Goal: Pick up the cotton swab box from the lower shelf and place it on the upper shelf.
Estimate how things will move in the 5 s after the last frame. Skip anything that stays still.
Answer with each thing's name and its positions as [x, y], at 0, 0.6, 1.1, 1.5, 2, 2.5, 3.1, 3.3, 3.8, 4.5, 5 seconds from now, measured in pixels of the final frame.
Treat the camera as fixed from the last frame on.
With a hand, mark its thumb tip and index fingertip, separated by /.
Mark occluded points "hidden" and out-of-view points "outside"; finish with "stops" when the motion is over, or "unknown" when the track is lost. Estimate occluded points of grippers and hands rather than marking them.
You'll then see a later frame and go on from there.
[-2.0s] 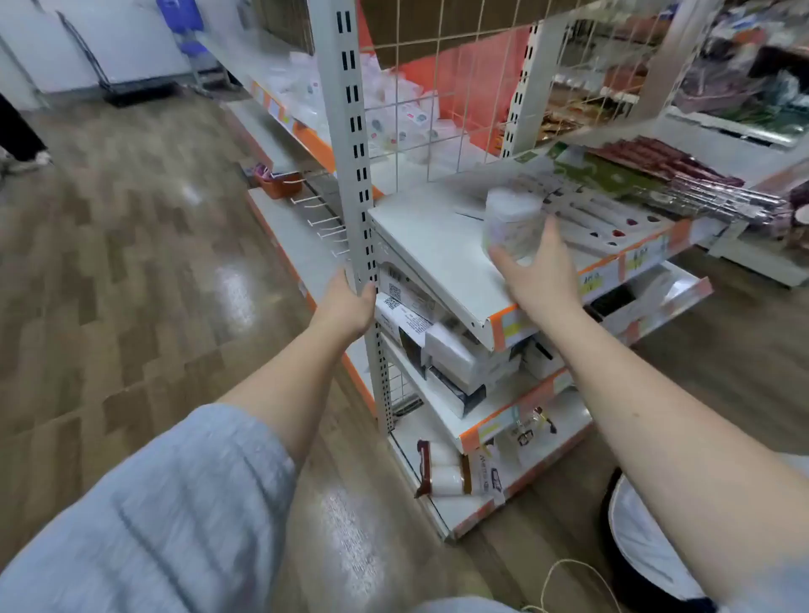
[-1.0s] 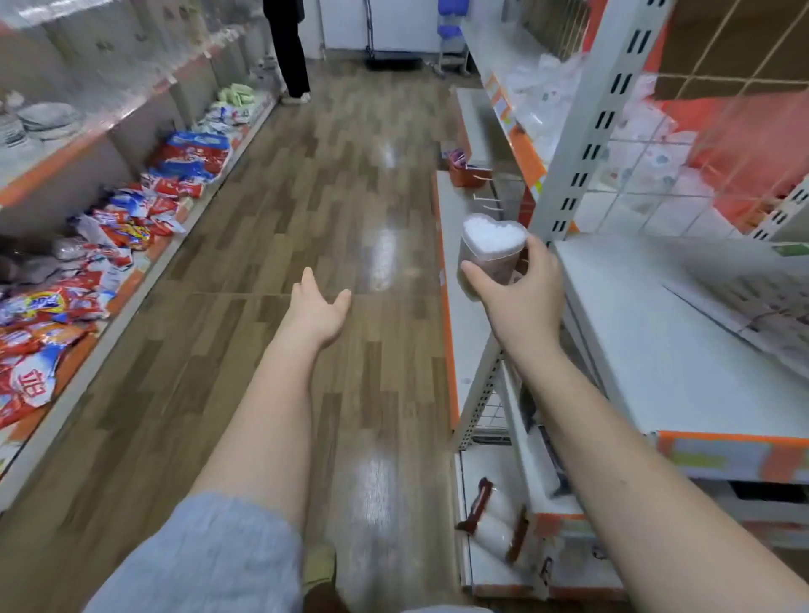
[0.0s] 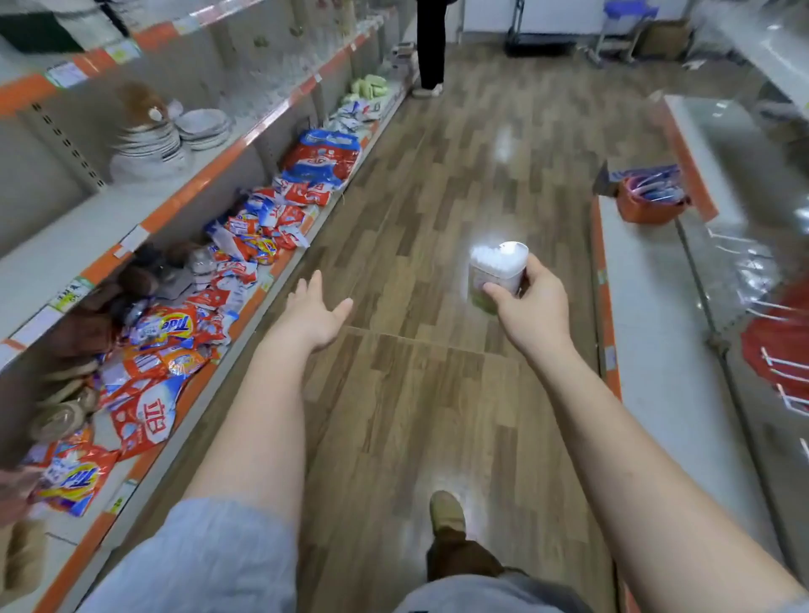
heart-shaped cotton swab box: [496, 273] [414, 131] [401, 64] [412, 19] outside outside outside outside outside outside outside
left hand: [348, 295]/[314, 266] [323, 138]/[300, 124] [328, 54]/[313, 43] [353, 18]/[343, 5] outside outside outside outside outside outside outside
right hand: [487, 283]/[497, 255] [409, 131]/[413, 114] [398, 63]/[401, 53] [409, 16]/[411, 7] outside outside outside outside outside outside outside

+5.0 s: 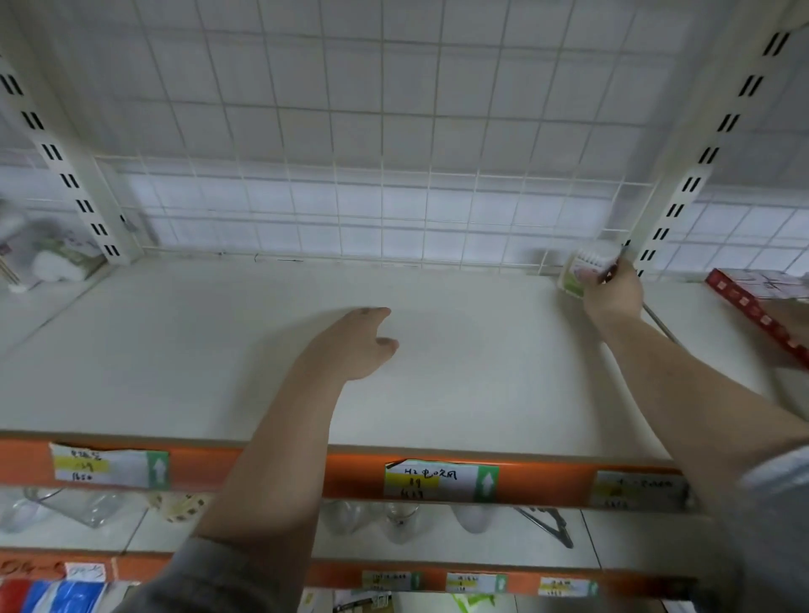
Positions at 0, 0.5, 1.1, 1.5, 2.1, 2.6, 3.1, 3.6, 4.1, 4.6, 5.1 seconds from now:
left hand: [395, 334]/[388, 300] [384, 330]/[377, 299] [273, 324]/[270, 291] [18, 362]/[22, 317] outside outside outside outside outside outside outside
right hand: [591, 270]/[601, 271] [596, 276]/[607, 277] [514, 277]/[501, 285] [273, 329]/[299, 305] outside outside outside outside outside outside outside

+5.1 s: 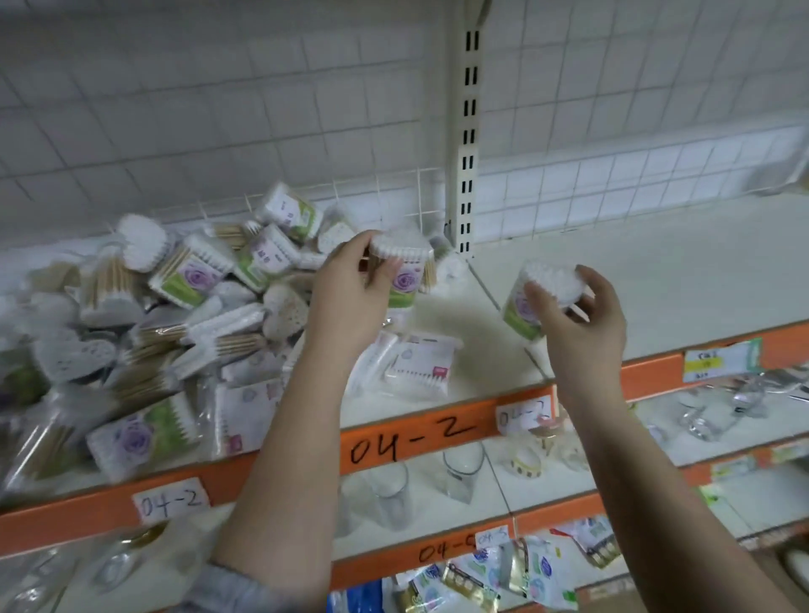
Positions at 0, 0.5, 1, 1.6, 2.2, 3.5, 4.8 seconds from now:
heart-shaped cotton swab box: [542, 300] outside outside outside [806, 179] [780, 180] [780, 180]
heart-shaped cotton swab box: [399, 268] [627, 270] [704, 214] [737, 178] [780, 203] [770, 195] [765, 180]
left hand: [392, 255]/[387, 234] [640, 264]/[622, 240] [720, 204]/[710, 192] [751, 168]/[738, 157] [794, 192]/[769, 186] [777, 186]/[762, 176] [781, 183]/[734, 180]
right hand: [537, 280]/[578, 259] outside outside outside outside outside outside

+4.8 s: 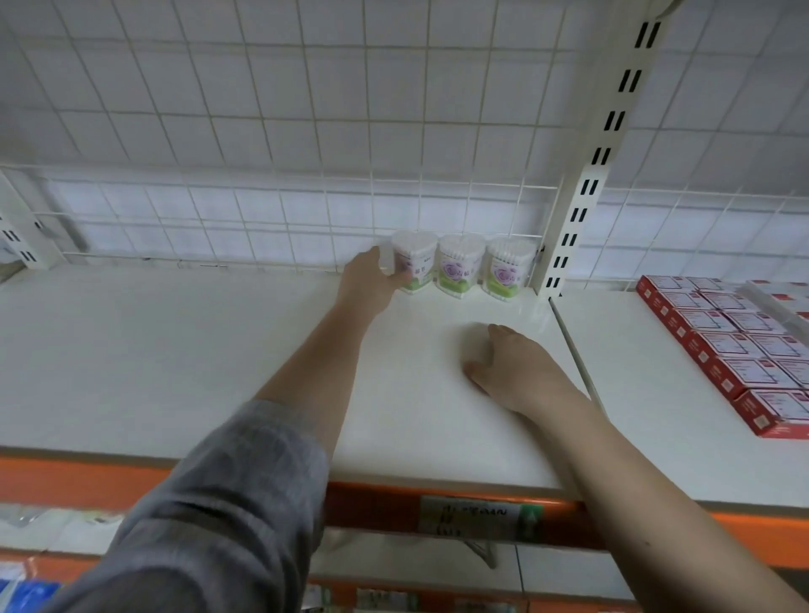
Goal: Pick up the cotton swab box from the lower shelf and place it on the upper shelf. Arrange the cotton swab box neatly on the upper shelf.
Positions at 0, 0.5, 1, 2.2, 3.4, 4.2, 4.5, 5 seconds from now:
heart-shaped cotton swab box: hidden hidden outside outside outside outside outside [85, 434]
flat cotton swab packet: hidden hidden outside hidden outside outside outside [72, 341]
left hand: [410, 268]/[380, 251] [225, 309]/[222, 288] outside outside outside outside outside [24, 303]/[50, 288]
right hand: [469, 356]/[486, 325] [377, 371]/[401, 338] [12, 455]/[75, 414] outside outside/[15, 245] outside outside/[26, 323] [193, 383]/[219, 399]

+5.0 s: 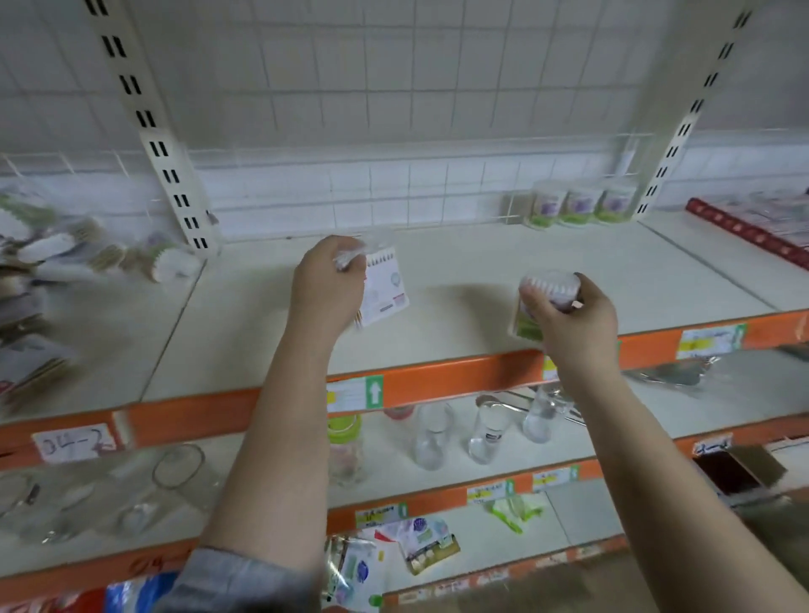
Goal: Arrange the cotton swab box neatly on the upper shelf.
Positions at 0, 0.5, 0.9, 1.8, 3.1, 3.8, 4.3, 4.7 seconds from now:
heart-shaped cotton swab box: [544, 305] [574, 245] [537, 203] [515, 201] [503, 207] stops
flat cotton swab packet: [379, 284] [451, 232] [454, 223] [451, 248] [266, 253] [238, 229] [240, 229] [230, 227]
left hand: [353, 253]/[362, 241] [429, 206]/[438, 196] [436, 200]/[444, 191] [429, 227]/[432, 218] [247, 228]/[245, 220] [216, 211]/[223, 202] [223, 216]/[225, 198] [133, 196]/[143, 190]
right hand: [525, 286]/[541, 295] [554, 229]/[576, 224] [516, 192]/[546, 181] [501, 210]/[520, 193] [360, 285]/[365, 252] [303, 286]/[311, 258] [301, 281]/[310, 258] [268, 284]/[274, 258]

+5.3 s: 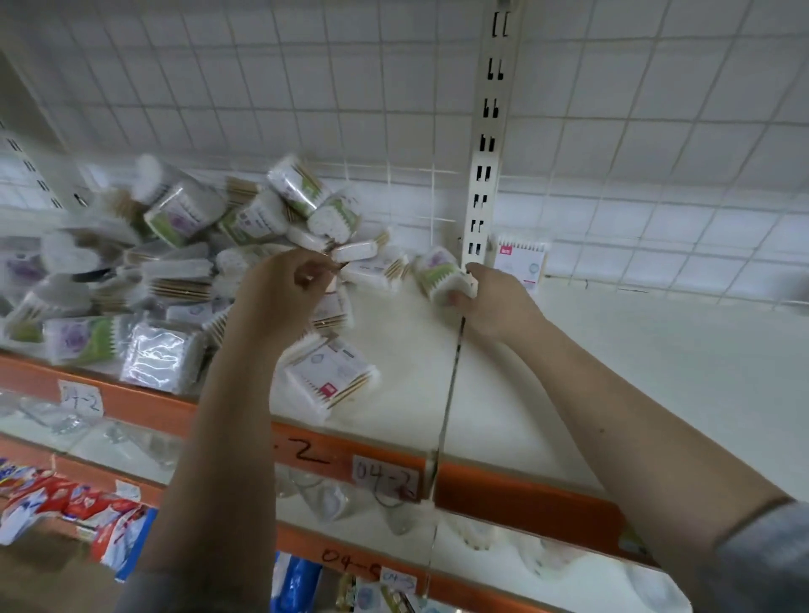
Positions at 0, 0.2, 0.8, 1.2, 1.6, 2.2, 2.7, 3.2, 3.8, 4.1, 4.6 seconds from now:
heart-shaped cotton swab box: [445, 277] [439, 271] [441, 269] [461, 293] [492, 303] [548, 318] [658, 319] [731, 334] [727, 339] [722, 344] [741, 354]
flat cotton swab packet: [329, 374] [329, 374] [329, 374] [329, 374] [330, 375] [345, 364] [457, 321] [560, 289] [585, 267] stops
left hand: [324, 273]/[331, 262] [297, 270]/[304, 261] [276, 274]/[285, 270] [333, 318]/[341, 302] [340, 392]/[385, 341] [374, 365]/[392, 338] [470, 297]/[464, 289] [541, 275]/[523, 263] [562, 272]/[549, 271] [551, 275]/[540, 274] [558, 286]/[549, 278]
right hand: [450, 293]/[463, 285] [437, 276]/[461, 273] [425, 280]/[455, 252] [440, 288]/[469, 255] [473, 304]/[514, 267] [531, 316]/[579, 281] [667, 316]/[698, 275] [761, 326]/[790, 297] [757, 323]/[779, 306] [745, 308]/[773, 310] [728, 324]/[780, 321]

